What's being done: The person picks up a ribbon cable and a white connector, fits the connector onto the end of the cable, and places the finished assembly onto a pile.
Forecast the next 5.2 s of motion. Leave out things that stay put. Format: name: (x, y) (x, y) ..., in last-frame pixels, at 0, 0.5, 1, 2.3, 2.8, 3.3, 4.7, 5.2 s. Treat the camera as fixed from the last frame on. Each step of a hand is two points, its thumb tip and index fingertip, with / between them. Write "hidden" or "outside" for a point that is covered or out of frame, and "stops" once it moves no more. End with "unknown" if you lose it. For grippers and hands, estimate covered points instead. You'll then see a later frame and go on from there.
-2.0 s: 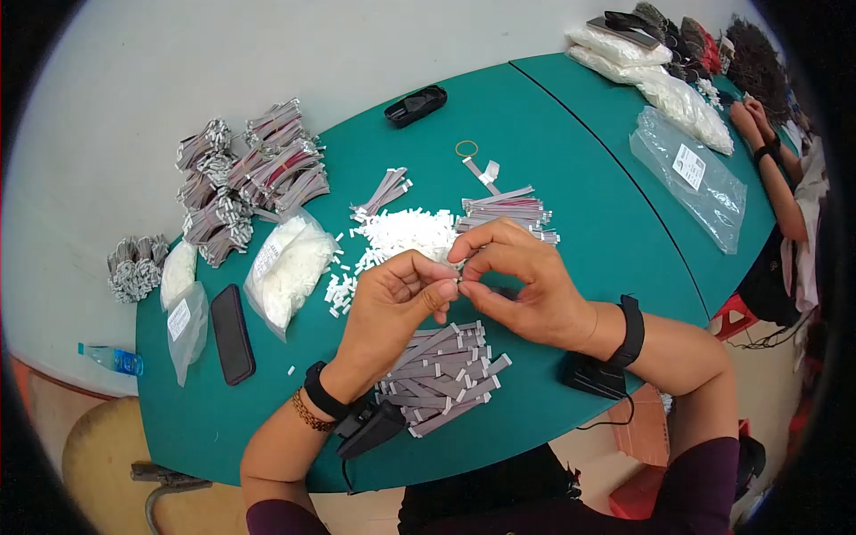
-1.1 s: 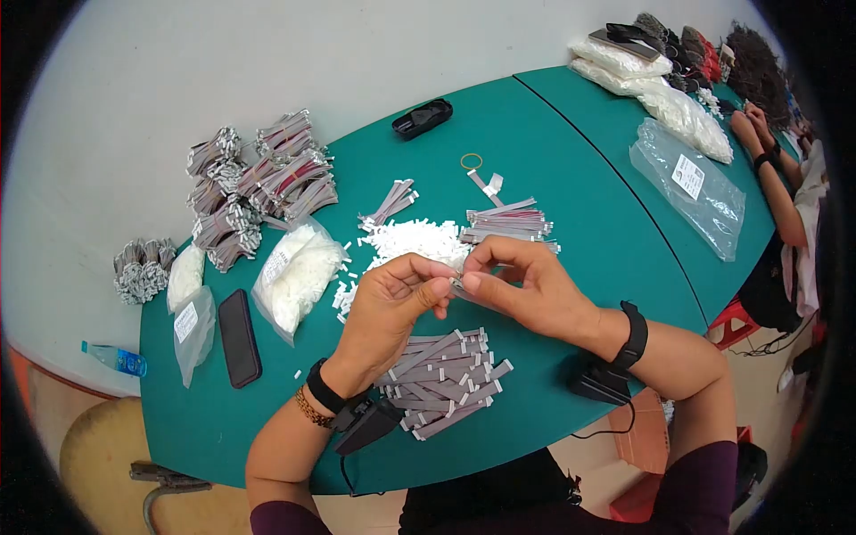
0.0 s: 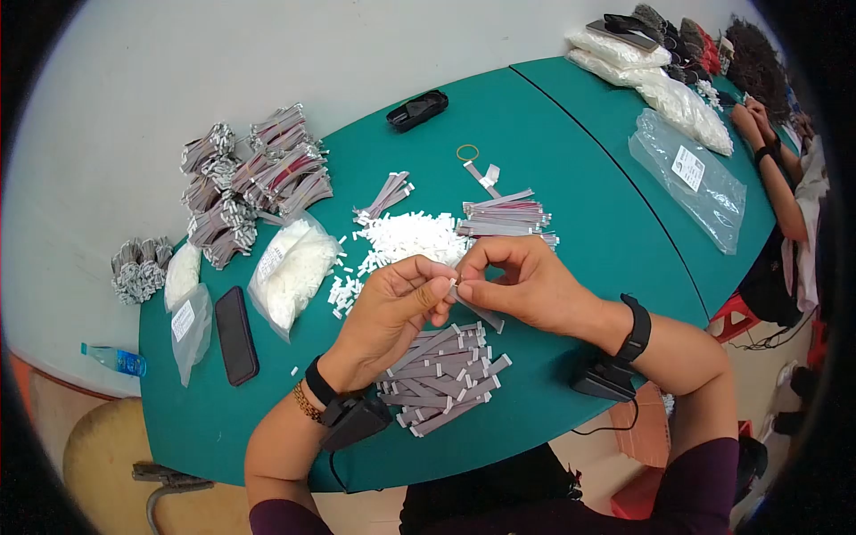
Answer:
grey ribbon cable: (480, 309) (480, 310) (478, 300) (476, 296) (474, 295) (476, 288) stops
right hand: (464, 295)/(471, 294) (465, 292)/(470, 293) (460, 289)/(467, 294) (461, 278)/(458, 287) (465, 275)/(458, 283) stops

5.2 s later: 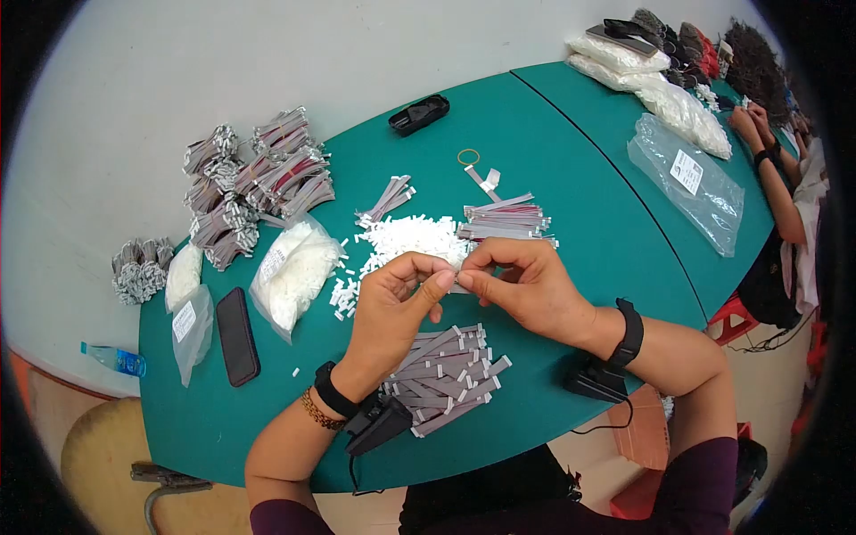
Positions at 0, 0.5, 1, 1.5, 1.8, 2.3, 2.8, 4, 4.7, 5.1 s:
grey ribbon cable: (476, 289) (477, 288) (477, 281) (481, 303) (471, 307) (474, 309) (478, 309) (484, 301) (485, 307) (485, 310)
left hand: (450, 276)/(452, 274) (452, 277)/(454, 273) (443, 266)/(455, 274) (445, 275)/(451, 284) (445, 276)/(450, 284) (445, 276)/(449, 287) (451, 280)/(451, 290) (458, 286)/(452, 298) (460, 292)/(452, 304) (457, 292)/(446, 306)
right hand: (465, 280)/(464, 283) (466, 279)/(466, 280) (468, 273)/(470, 276) (466, 280)/(468, 287) (468, 285)/(468, 293) (466, 285)/(467, 293) (466, 290)/(469, 295) (469, 290)/(475, 298) (469, 301)/(478, 300) (464, 298)/(471, 303)

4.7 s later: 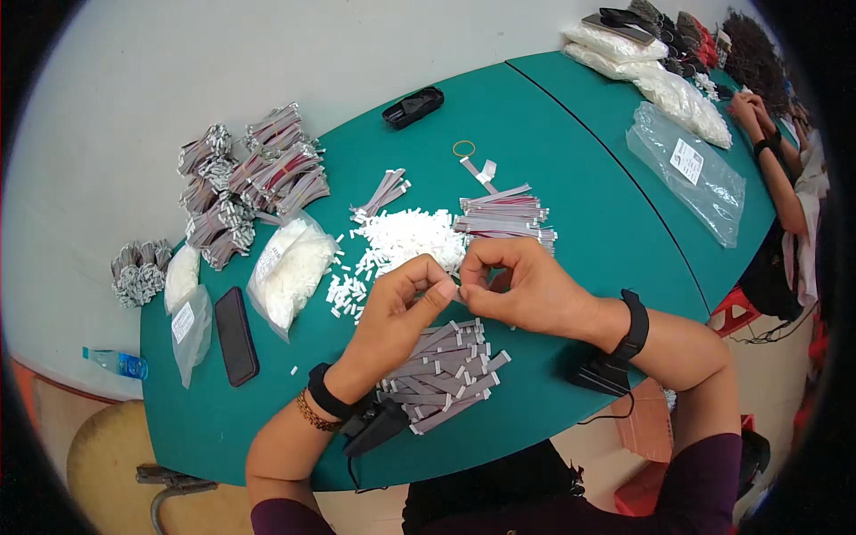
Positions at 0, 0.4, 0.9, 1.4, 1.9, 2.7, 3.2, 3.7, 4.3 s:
grey ribbon cable: (481, 302) (482, 306) (477, 308) (479, 304) (483, 302) (478, 298) (480, 299) (482, 291) (468, 289)
small white connector: (455, 288) (451, 285) (450, 284) (450, 284) (445, 281) (450, 287) (444, 281) (443, 276) (430, 267)
left hand: (455, 287)/(448, 299) (452, 288)/(442, 301) (445, 279)/(440, 295) (446, 284)/(439, 298) (443, 276)/(439, 292) (451, 285)/(443, 295) (441, 274)/(438, 288) (440, 274)/(434, 286) (424, 261)/(427, 277)
right hand: (465, 296)/(474, 295) (460, 293)/(467, 298) (459, 286)/(466, 292) (458, 286)/(466, 294) (459, 277)/(461, 287) (461, 292)/(468, 301) (460, 279)/(463, 292) (459, 276)/(465, 283) (450, 267)/(450, 296)

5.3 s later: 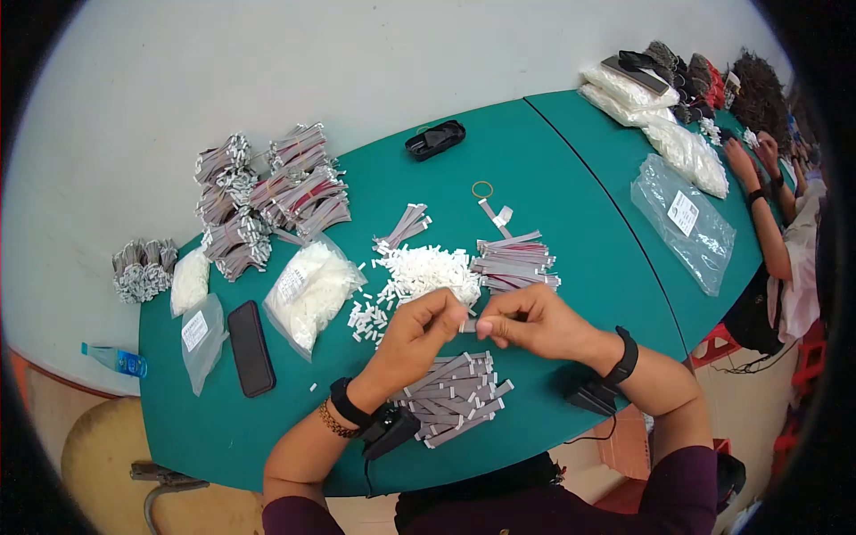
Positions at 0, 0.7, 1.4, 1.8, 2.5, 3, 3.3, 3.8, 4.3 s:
grey ribbon cable: (492, 328) (468, 305) (440, 372) stops
small white connector: (463, 325) (439, 300) (412, 386) hidden hidden hidden hidden hidden hidden
grey ribbon cable: hidden hidden hidden hidden (500, 268) (505, 280) (510, 266) (509, 262) (491, 308)
small white connector: hidden hidden hidden hidden (439, 309) (444, 310) (446, 304) (445, 298) (456, 304)
left hand: (463, 312)/(461, 326) (439, 294)/(436, 314) (417, 381)/(383, 400) (437, 335)/(426, 332) (440, 317)/(438, 303) (443, 319)/(446, 304) (441, 310)/(439, 300) (438, 293)/(441, 297) (451, 305)/(459, 299)
right hand: (482, 325)/(488, 341) (496, 310)/(504, 326) (493, 313)/(495, 313) (519, 283)/(519, 271) (515, 265)/(519, 256) (503, 276)/(501, 276) (519, 268)/(521, 265) (518, 259)/(521, 254) (489, 292)/(486, 301)

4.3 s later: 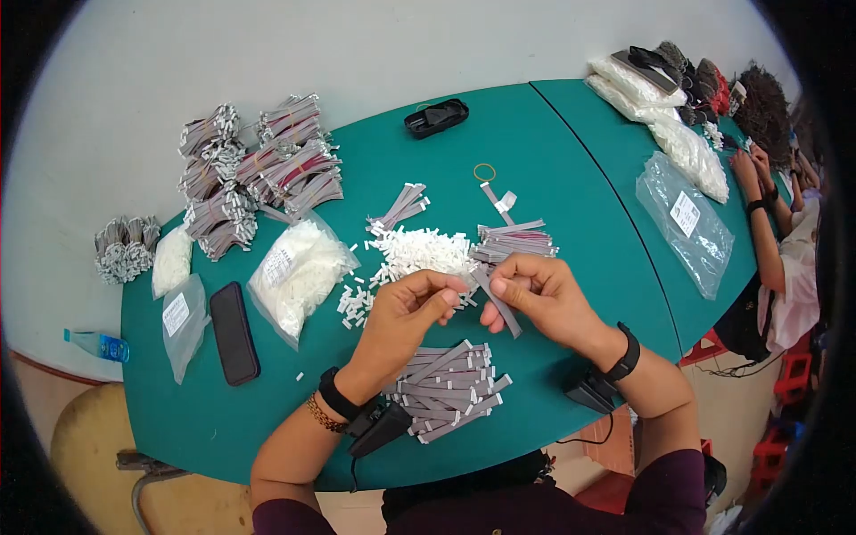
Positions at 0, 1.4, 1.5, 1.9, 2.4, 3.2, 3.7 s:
grey ribbon cable: (498, 301) (497, 325) (496, 327) (496, 324) (500, 315) stops
small white connector: (459, 294) (470, 301) (470, 302) (469, 302) (441, 283) (455, 289) (462, 294)
right hand: (497, 283)/(492, 293) (479, 309)/(476, 322) (477, 311)/(474, 324) (474, 309)/(471, 322) (482, 301)/(475, 310) stops

